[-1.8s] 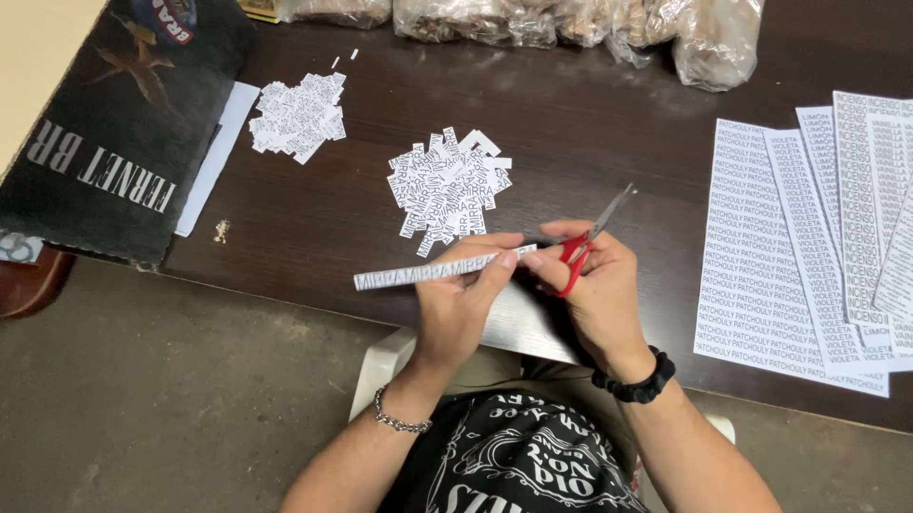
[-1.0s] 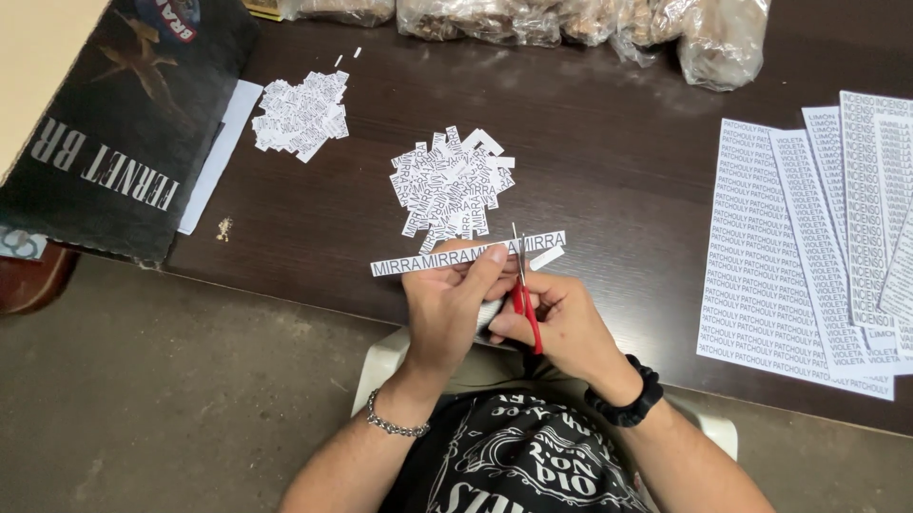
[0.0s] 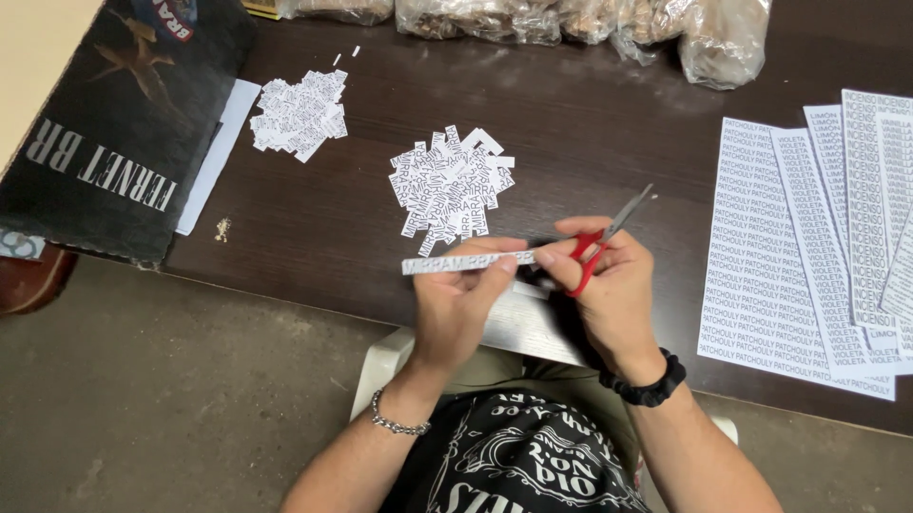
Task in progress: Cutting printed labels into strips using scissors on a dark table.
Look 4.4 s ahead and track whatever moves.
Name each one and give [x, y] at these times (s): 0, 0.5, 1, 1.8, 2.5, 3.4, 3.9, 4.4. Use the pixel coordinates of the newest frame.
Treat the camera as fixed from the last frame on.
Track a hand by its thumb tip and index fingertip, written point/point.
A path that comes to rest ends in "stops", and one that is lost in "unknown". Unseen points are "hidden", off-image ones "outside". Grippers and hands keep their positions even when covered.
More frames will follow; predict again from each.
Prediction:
red-handled scissors: [599, 245] [519, 293] [525, 283] [586, 252] [565, 268] [529, 275] [684, 229] [720, 297]
MIRRA label strip: [468, 262] [491, 241] [497, 254] [488, 263] [505, 216] [508, 236] [489, 228] hidden
small cut MIRRA label: hidden hidden hidden hidden hidden [550, 229] [516, 241] hidden
left hand: [513, 262]/[517, 265] [503, 244]/[510, 267] [505, 251]/[508, 270] [519, 256]/[526, 254] [480, 227]/[492, 238] [501, 244]/[506, 254] [527, 329]/[522, 320] [599, 353]/[581, 251]
right hand: [538, 256]/[558, 227] [485, 341]/[482, 304] [482, 324]/[491, 320] [533, 264]/[542, 237] [533, 305]/[518, 276] [491, 304]/[493, 302] [733, 233]/[633, 249] [713, 305]/[654, 310]

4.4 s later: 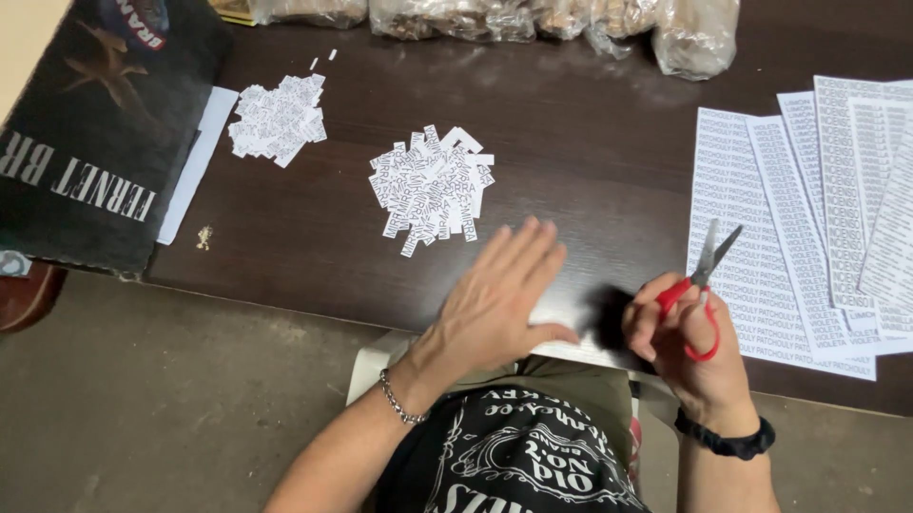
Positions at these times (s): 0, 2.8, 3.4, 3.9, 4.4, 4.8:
red-handled scissors: [699, 282] [712, 313] [705, 314] [697, 314] [645, 352] hidden
left hand: [584, 343]/[563, 244] [878, 185]/[907, 178] [689, 239]/[698, 214] unknown
right hand: [692, 290]/[636, 299] [675, 328]/[652, 312] [668, 329]/[652, 313] [660, 331]/[644, 315] [595, 372]/[618, 362] [640, 366]/[639, 370]

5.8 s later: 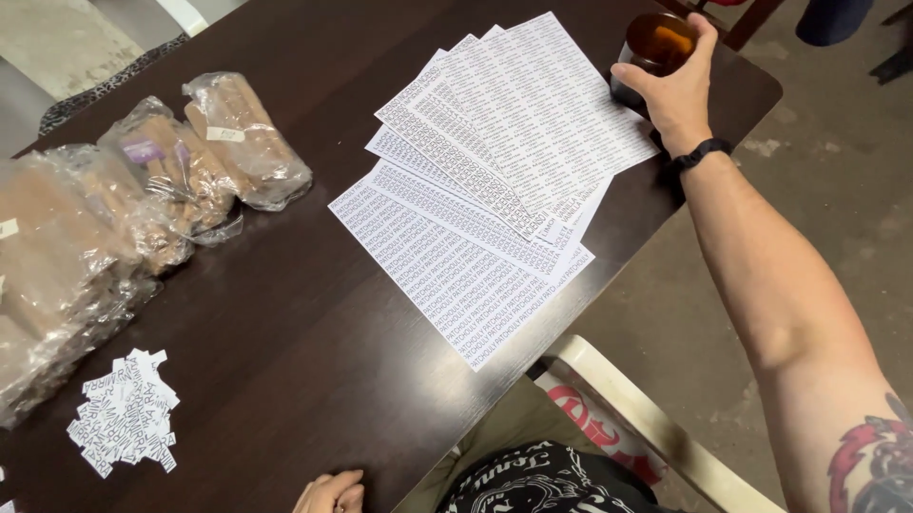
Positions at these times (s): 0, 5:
amber glass cup: [653, 60] [679, 387]
right hand: [618, 68]/[685, 18] [701, 327]/[634, 288]

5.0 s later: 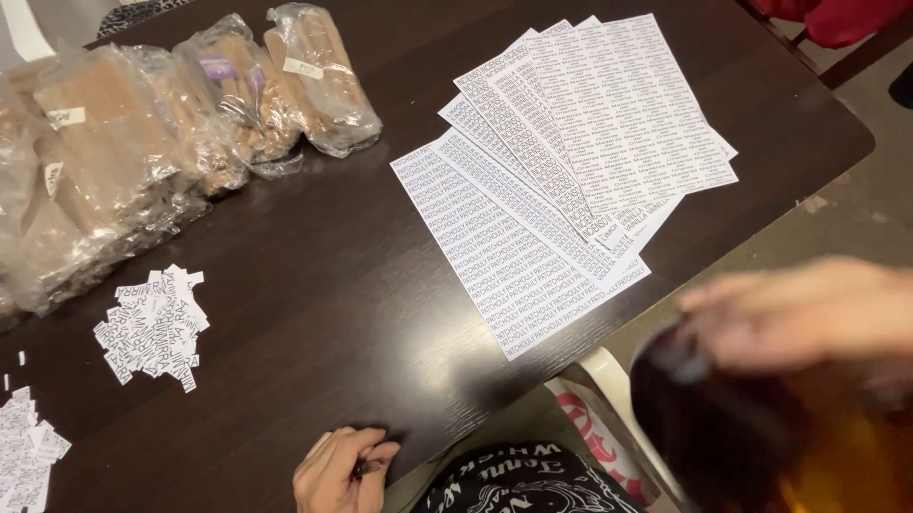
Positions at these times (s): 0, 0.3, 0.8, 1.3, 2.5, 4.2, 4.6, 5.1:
red-handled scissors: hidden hidden hidden hidden [381, 474] [274, 468] [237, 480] [268, 501]
amber glass cup: [770, 420] [819, 147] [815, 66] [794, 73] [780, 79] hidden hidden hidden
Maderas del Oriente label sheet: [628, 114] [628, 114] [628, 114] [628, 114] [620, 124] [528, 305] [369, 297] [367, 274]
left hand: [372, 442]/[385, 445] [367, 451]/[385, 447] [368, 446]/[385, 442] [354, 448]/[381, 441] [392, 453]/[396, 457] [340, 436]/[291, 398] [286, 427]/[283, 407] [297, 448]/[293, 418]
right hand: [800, 365]/[733, 311] [763, 235]/[801, 73] [773, 77]/outside [746, 89]/[863, 30] [697, 170]/[736, 157] [676, 160]/[676, 158] [589, 393]/[560, 373] [348, 485]/[328, 427]

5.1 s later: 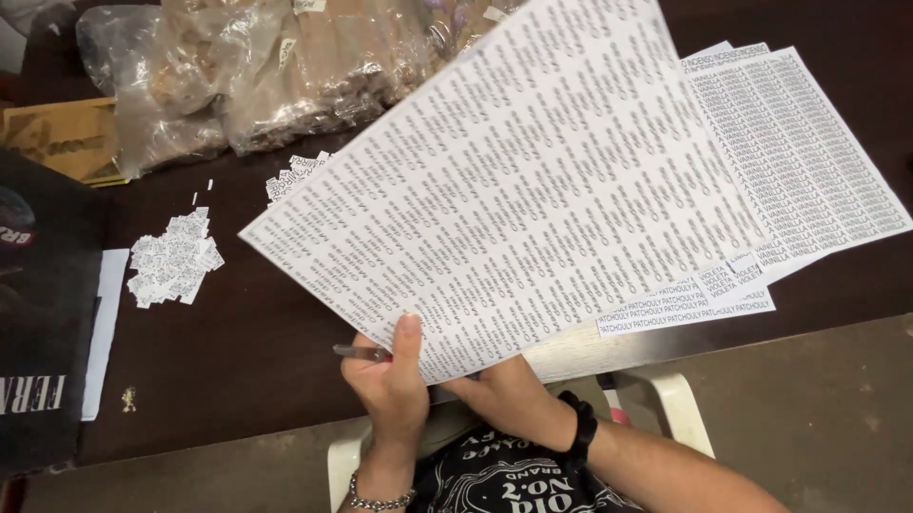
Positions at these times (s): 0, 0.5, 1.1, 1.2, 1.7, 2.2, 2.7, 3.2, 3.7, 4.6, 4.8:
red-handled scissors: [371, 353] [484, 361] [628, 252] [628, 252] [586, 266] [514, 382] [487, 391] [496, 376] stops
Maderas del Oriente label sheet: [514, 200] [414, 177] [403, 273] [364, 277] [331, 274] [231, 283] [251, 311] [242, 305] stops
left hand: [411, 318]/[410, 297] [340, 328]/[329, 303] [298, 376]/[294, 355] [213, 444]/[223, 390] [418, 340]/[463, 375] [360, 339]/[387, 375] [384, 351]/[404, 382] [376, 350]/[396, 381] [385, 356]/[401, 382] [393, 359]/[389, 341] [389, 357]/[405, 384]
right hand: [432, 372]/[430, 319] [489, 376]/[470, 352] [557, 290]/[583, 260] [544, 282]/[573, 254] [516, 302]/[540, 261] [498, 421]/[488, 382] [473, 432]/[465, 396] [482, 413]/[468, 369] stops

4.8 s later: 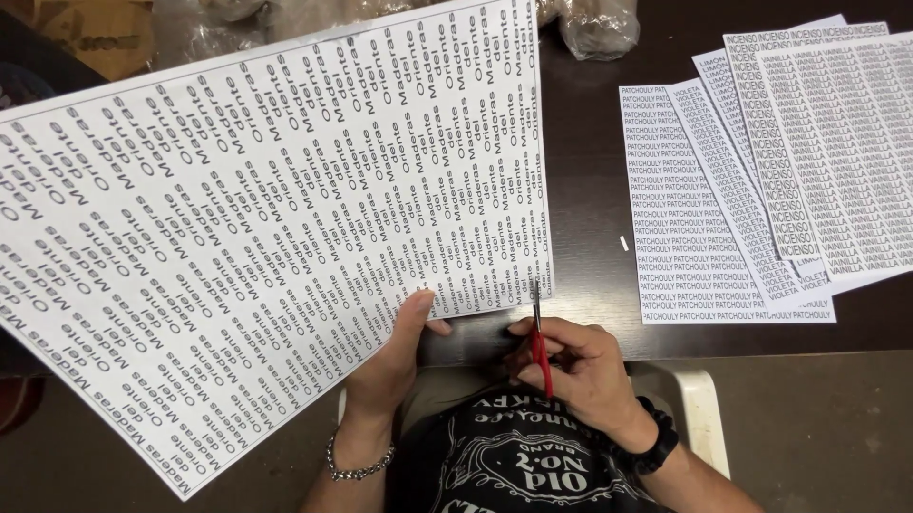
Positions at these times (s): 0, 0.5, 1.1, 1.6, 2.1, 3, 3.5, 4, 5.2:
red-handled scissors: [539, 335] [543, 336] [547, 331] [551, 328] [555, 326] [556, 310] [564, 294] [567, 288] [564, 298]
Maderas del Oriente label sheet: [292, 228] [302, 233] [304, 247] [310, 256] [319, 257] [326, 263] [329, 270] [329, 276] [334, 284]
left hand: [435, 303]/[446, 333] [409, 318]/[448, 315] [452, 332]/[464, 312] [449, 328]/[467, 362] [450, 336]/[453, 358] [448, 353]/[438, 336] [452, 364]/[446, 351] [452, 367]/[446, 346] [446, 387]/[432, 346]
right hand: [521, 374]/[513, 329] [520, 372]/[515, 330] [523, 364]/[515, 338] [527, 367]/[519, 330] [526, 364]/[520, 322] [522, 357]/[522, 317] [527, 353]/[527, 317] [528, 346]/[528, 305] [529, 332]/[529, 293]

